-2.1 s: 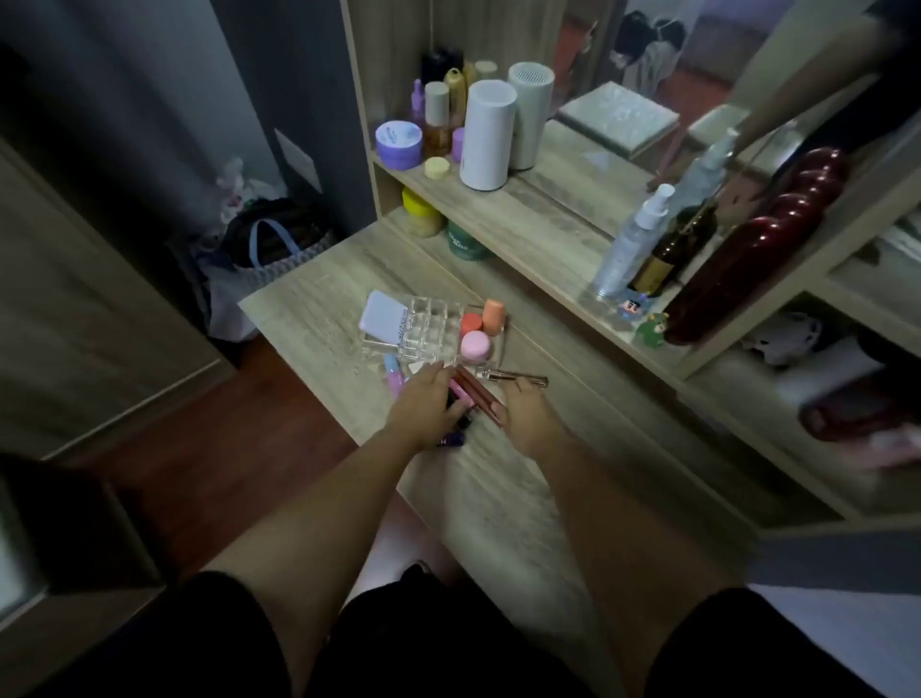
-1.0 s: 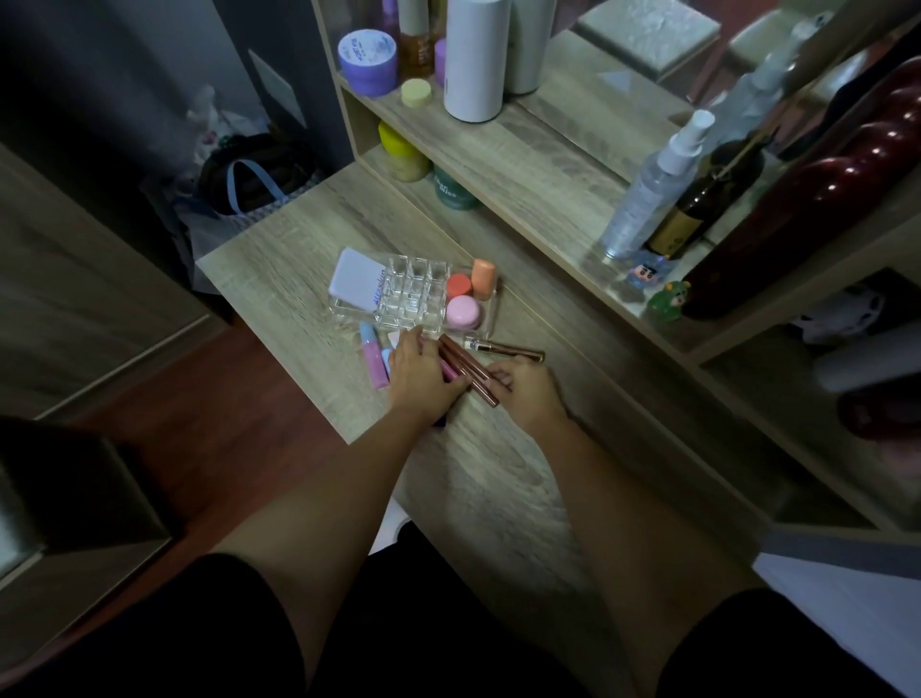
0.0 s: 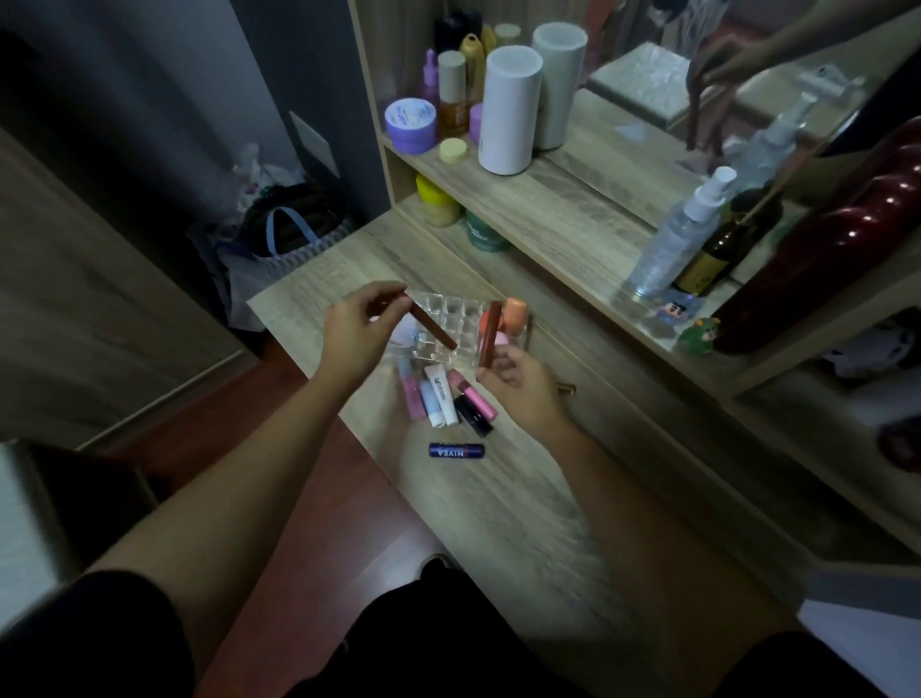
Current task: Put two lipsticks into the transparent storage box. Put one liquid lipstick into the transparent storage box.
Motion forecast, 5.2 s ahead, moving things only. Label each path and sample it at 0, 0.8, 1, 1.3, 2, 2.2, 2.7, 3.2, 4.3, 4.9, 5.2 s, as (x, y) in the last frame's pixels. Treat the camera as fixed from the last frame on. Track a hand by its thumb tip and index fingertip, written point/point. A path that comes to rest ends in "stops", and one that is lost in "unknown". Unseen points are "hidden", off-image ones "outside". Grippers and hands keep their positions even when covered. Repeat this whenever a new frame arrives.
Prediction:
slim brown lipstick: (430, 324) (426, 290) (428, 292) (426, 291) (433, 292) stops
slim brown lipstick: (489, 334) (457, 287) (460, 287) (458, 294) (455, 288) (454, 288) (455, 291) stops
pink liquid lipstick with blue cap: (410, 387) (410, 387) (410, 387) (410, 387) (410, 387) (410, 387) (410, 387) (410, 387) (406, 383) (396, 319) (407, 314)
liquid lipstick with silver cap: (566, 389) (566, 389) (566, 389) (566, 389) (566, 389) (566, 389) (566, 389) (566, 389) (506, 397) (489, 304) (480, 285)
left hand: (405, 296)/(403, 281) (421, 278)/(426, 260) (423, 283)/(428, 268) (422, 281)/(427, 266) (431, 291)/(434, 274) (430, 291)/(433, 275) (430, 289)/(433, 274) (428, 296)/(430, 274) (416, 411)/(412, 398) (414, 327)/(400, 305) (415, 316)/(413, 313)
right hand: (476, 372)/(477, 359) (449, 311)/(451, 302) (450, 307)/(452, 305) (447, 306)/(450, 303) (448, 302)/(450, 287) (448, 301)/(447, 287) (451, 305)/(449, 288) (452, 306)/(453, 286) (522, 396)/(518, 376) (490, 301)/(502, 280) (485, 291)/(497, 273)

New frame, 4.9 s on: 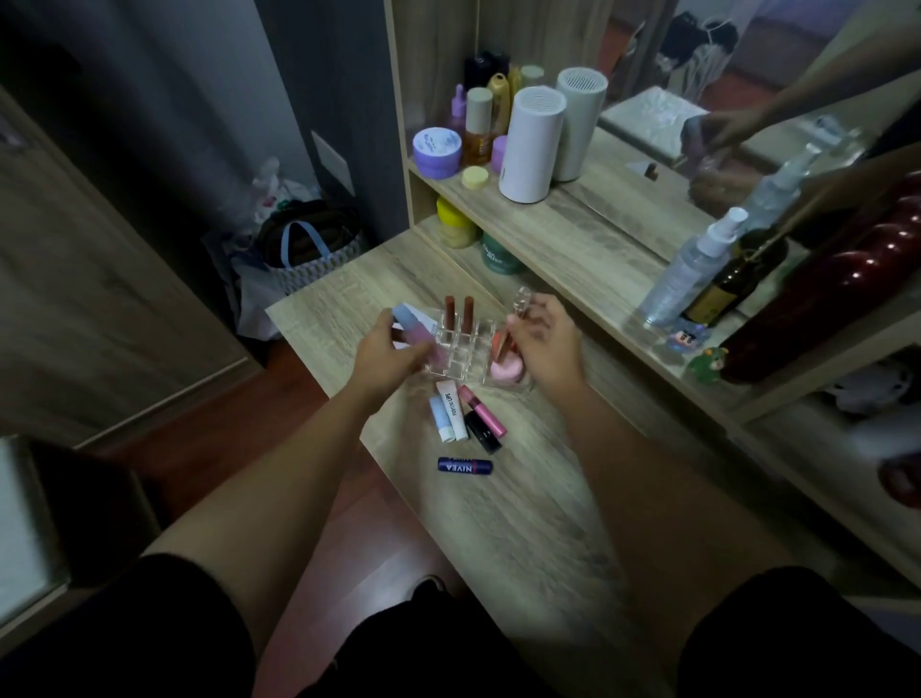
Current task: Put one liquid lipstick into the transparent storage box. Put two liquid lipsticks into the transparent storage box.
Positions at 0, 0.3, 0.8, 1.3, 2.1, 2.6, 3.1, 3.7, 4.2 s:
pink liquid lipstick with blue cap: (417, 334) (428, 331) (437, 332) stops
liquid lipstick with silver cap: (511, 324) (502, 307) (497, 309) (486, 318) stops
white squeeze tube: (452, 409) (452, 409) (452, 409) (452, 409) (452, 409) (456, 414) (437, 386) (440, 322) (460, 336)
bright pink liquid lipstick: (482, 410) (482, 410) (482, 410) (482, 410) (482, 410) (481, 409) (488, 395) (488, 337) (486, 340)
left hand: (433, 343)/(420, 320) (433, 332)/(431, 329) (442, 338)/(441, 319) (442, 333)/(442, 322) (451, 385)/(437, 402) (452, 385)/(443, 405) (422, 369)/(412, 371) (446, 315)/(442, 317) (460, 325)/(456, 316)
right hand: (508, 321)/(519, 302) (502, 311)/(514, 294) (499, 319)/(503, 301) (488, 323)/(494, 306) (483, 395)/(488, 387) (484, 406)/(485, 400) (491, 393)/(491, 375) (484, 346)/(488, 332) (485, 351)/(487, 339)

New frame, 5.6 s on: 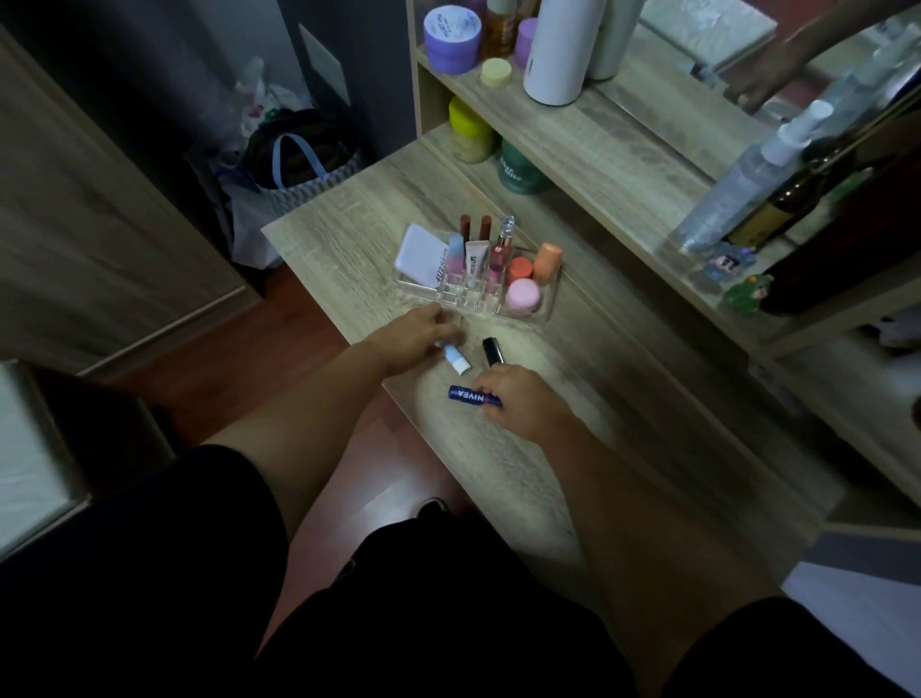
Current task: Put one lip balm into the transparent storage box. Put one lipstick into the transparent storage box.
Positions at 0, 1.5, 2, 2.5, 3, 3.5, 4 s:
light blue lip balm: (455, 357) (447, 271) (450, 277) stops
dark blue Nivea lip balm: (473, 397) (475, 282) stops
black lipstick: (494, 353) hidden hidden (498, 352) (510, 288) (501, 281) (493, 284)
left hand: (440, 347)/(449, 336) (442, 280)/(443, 269) (447, 285)/(437, 273) (461, 368)/(460, 337) stops
right hand: (487, 403)/(476, 387) (471, 297)/(476, 284) (476, 304)/(482, 286) (491, 358)/(504, 346) (499, 289)/(517, 280) (485, 293)/(499, 275) (483, 296)/(497, 277)

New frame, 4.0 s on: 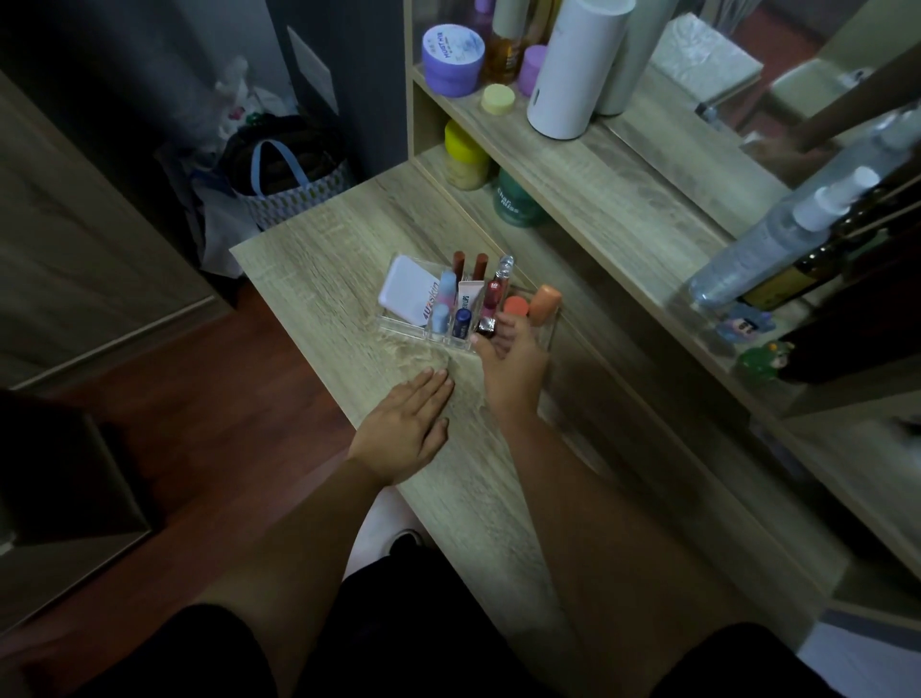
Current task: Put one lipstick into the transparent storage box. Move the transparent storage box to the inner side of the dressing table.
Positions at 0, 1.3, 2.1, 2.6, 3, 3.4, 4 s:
slim brown lipstick: (458, 263) (459, 264) (471, 276) (549, 346) (646, 432) (701, 449) (699, 436)
slim brown lipstick: (479, 266) (480, 266) (493, 280) (569, 353) (662, 441) (716, 459) (712, 447)
pink liquid lipstick with blue cap: (446, 288) (448, 289) (455, 297) (524, 359) (612, 437) (664, 452) (659, 439)
liquid lipstick with silver cap: (502, 272) (503, 274) (514, 290) (589, 367) (684, 459) (733, 475) (727, 464)
white squeeze tube: (468, 294) (469, 295) (477, 307) (545, 374) (632, 457) (682, 471) (676, 459)
bright pink liquid lipstick: (492, 296) (494, 300) (502, 317) (571, 394) (660, 483) (707, 498) (701, 486)
light blue lip balm: (440, 318) (439, 319) (445, 327) (505, 387) (582, 458) (630, 469) (628, 456)
dark blue Nivea lip balm: (462, 322) (461, 323) (467, 334) (527, 401) (604, 478) (651, 489) (648, 477)
black lipstick: (486, 327) (483, 331) (487, 344) (545, 414) (622, 494) (665, 505) (662, 494)
transparent storage box: (466, 315) (466, 316) (473, 327) (536, 395) (617, 475) (665, 487) (662, 476)
left hand: (443, 418)/(445, 382) (409, 331)/(398, 282) (406, 327)/(407, 281) (471, 383)/(476, 334) (553, 447)/(561, 391) (609, 459)/(611, 402) (601, 441)/(609, 387)
right hand: (474, 338)/(490, 318) (473, 364)/(562, 326) (492, 375)/(563, 342) (542, 444)/(632, 425) (612, 520)/(706, 520) (661, 538)/(757, 544) (654, 529)/(749, 538)

